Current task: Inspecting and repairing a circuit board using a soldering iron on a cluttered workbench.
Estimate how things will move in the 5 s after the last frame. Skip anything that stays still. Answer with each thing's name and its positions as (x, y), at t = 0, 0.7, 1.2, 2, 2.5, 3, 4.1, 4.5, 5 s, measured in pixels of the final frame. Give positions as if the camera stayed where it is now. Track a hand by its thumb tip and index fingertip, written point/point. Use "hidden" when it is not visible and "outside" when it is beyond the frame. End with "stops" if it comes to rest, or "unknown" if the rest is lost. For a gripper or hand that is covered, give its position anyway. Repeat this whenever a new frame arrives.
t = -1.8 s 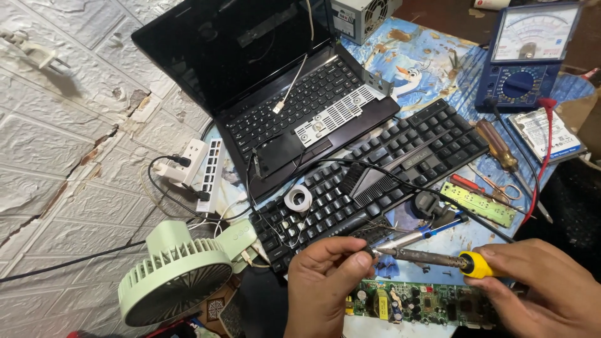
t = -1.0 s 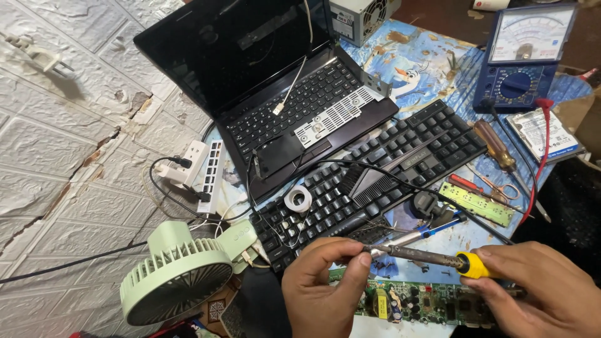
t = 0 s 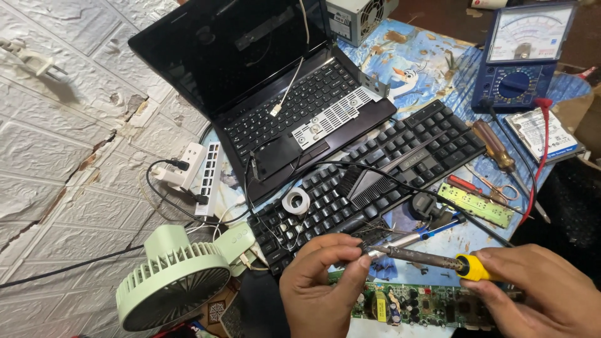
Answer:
left hand: (364, 254)/(359, 250) (367, 257)/(362, 254) (366, 261)/(361, 256) (368, 258)/(363, 256) (362, 256)/(351, 240) (361, 260)/(355, 242) (361, 259)/(353, 245) (363, 260)/(354, 245) (365, 258)/(354, 235)
right hand: (476, 286)/(477, 252) (468, 283)/(474, 254) (475, 290)/(479, 253) (468, 285)/(474, 256) (474, 282)/(464, 260) (474, 280)/(460, 265) (480, 290)/(481, 254) (483, 291)/(480, 249) (483, 291)/(479, 249)

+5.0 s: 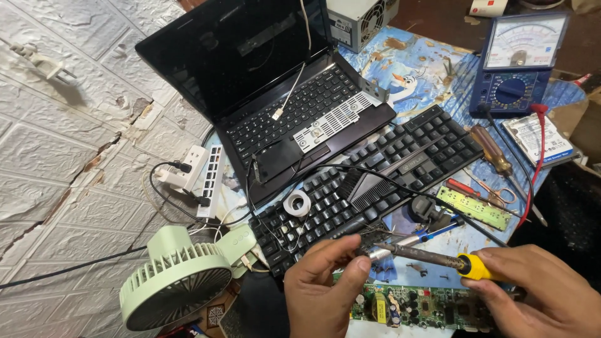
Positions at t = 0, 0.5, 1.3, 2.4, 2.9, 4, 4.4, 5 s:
yellow-handled soldering iron: (471, 267) (467, 271) (468, 272) (467, 270) (479, 255) (434, 41) (415, 35) (404, 48)
small black electronic component: (362, 253) (363, 253) (364, 255) (363, 253) (362, 252) (352, 251) (351, 240) (350, 226)
left hand: (364, 258)/(354, 235) (365, 258)/(359, 252) (370, 263)/(362, 255) (370, 264)/(362, 256) (364, 258)/(357, 253) (355, 256)/(345, 229) unknown
right hand: (480, 290)/(475, 249) (466, 284)/(461, 266) (469, 286)/(456, 265) (471, 289)/(469, 251) (479, 271)/(473, 242) (433, 59)/(441, 41) (423, 52)/(426, 38) (398, 67)/(408, 49)

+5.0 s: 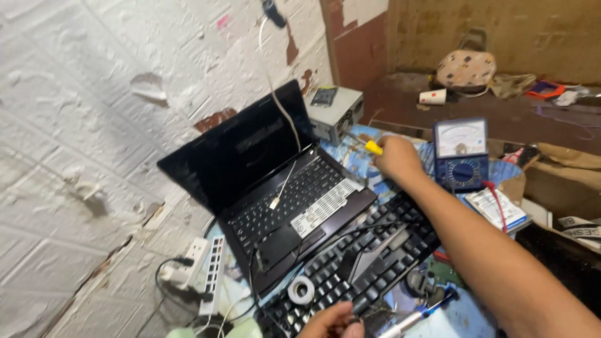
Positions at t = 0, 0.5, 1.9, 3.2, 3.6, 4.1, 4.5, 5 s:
small black electronic component: (355, 317) outside outside outside outside outside outside outside
left hand: (361, 325)/(350, 306) outside/(356, 328) outside outside outside outside outside outside
right hand: (373, 162)/(378, 147) (387, 189)/(387, 175) outside outside stops

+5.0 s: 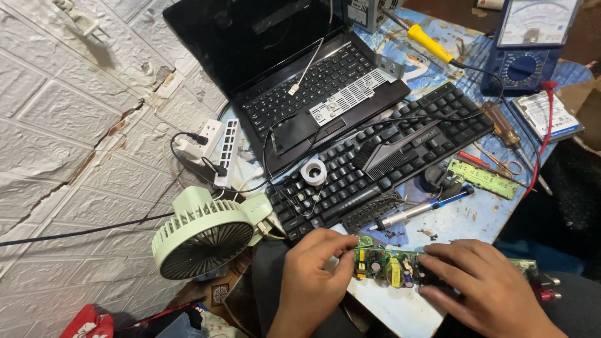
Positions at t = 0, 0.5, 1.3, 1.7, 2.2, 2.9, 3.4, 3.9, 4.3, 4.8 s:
small black electronic component: (352, 251) (355, 257) (362, 265) (363, 265) (362, 267) (354, 254) (343, 245) (376, 271) (402, 315) outside
narrow green board with ribbon cable: (361, 240) (361, 240) (361, 240) (342, 239) stops
left hand: (349, 252)/(357, 240) (354, 260)/(356, 253) (368, 267)/(363, 262) (366, 268)/(363, 267) (367, 268)/(365, 266) (356, 257)/(350, 260) (348, 251)/(345, 237) (377, 272)/(376, 265) (394, 310)/(399, 308) outside
right hand: (422, 292)/(418, 257) (422, 293)/(420, 259) (425, 293)/(424, 262) (424, 293)/(424, 263) (424, 294)/(425, 262) (421, 289)/(416, 251) (492, 246)/(493, 239) (575, 282)/(579, 283) outside outside

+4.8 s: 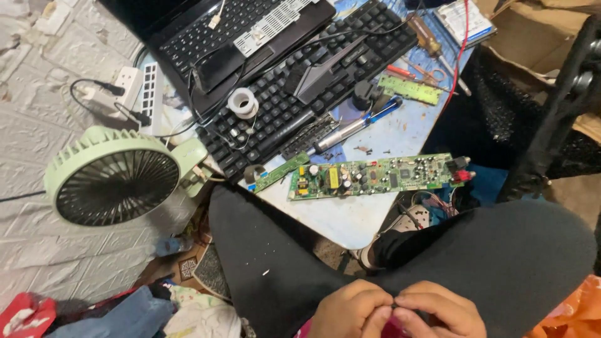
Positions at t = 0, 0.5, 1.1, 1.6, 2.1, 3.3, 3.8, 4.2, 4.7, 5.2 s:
small black electronic component: (393, 303) (395, 326) (374, 302) (364, 281) (373, 288) (344, 306) (367, 325) (390, 297) (412, 225) (377, 213)
left hand: (387, 305)/(394, 303) (389, 321)/(391, 331) (371, 304)/(367, 309) (361, 283)/(356, 289) (368, 289)/(364, 292) (346, 306)/(341, 307) (367, 319)/(365, 321) (298, 223)/(291, 200) (302, 196)/(286, 167) (302, 210)/(296, 184)
right hand: (394, 311)/(395, 302) (392, 337)/(391, 328) (371, 314)/(370, 304) (368, 289)/(365, 279) (379, 292)/(377, 283) (344, 319)/(340, 302) (364, 322)/(363, 319) (392, 308)/(391, 291) (410, 232)/(414, 220) (378, 222)/(377, 206)

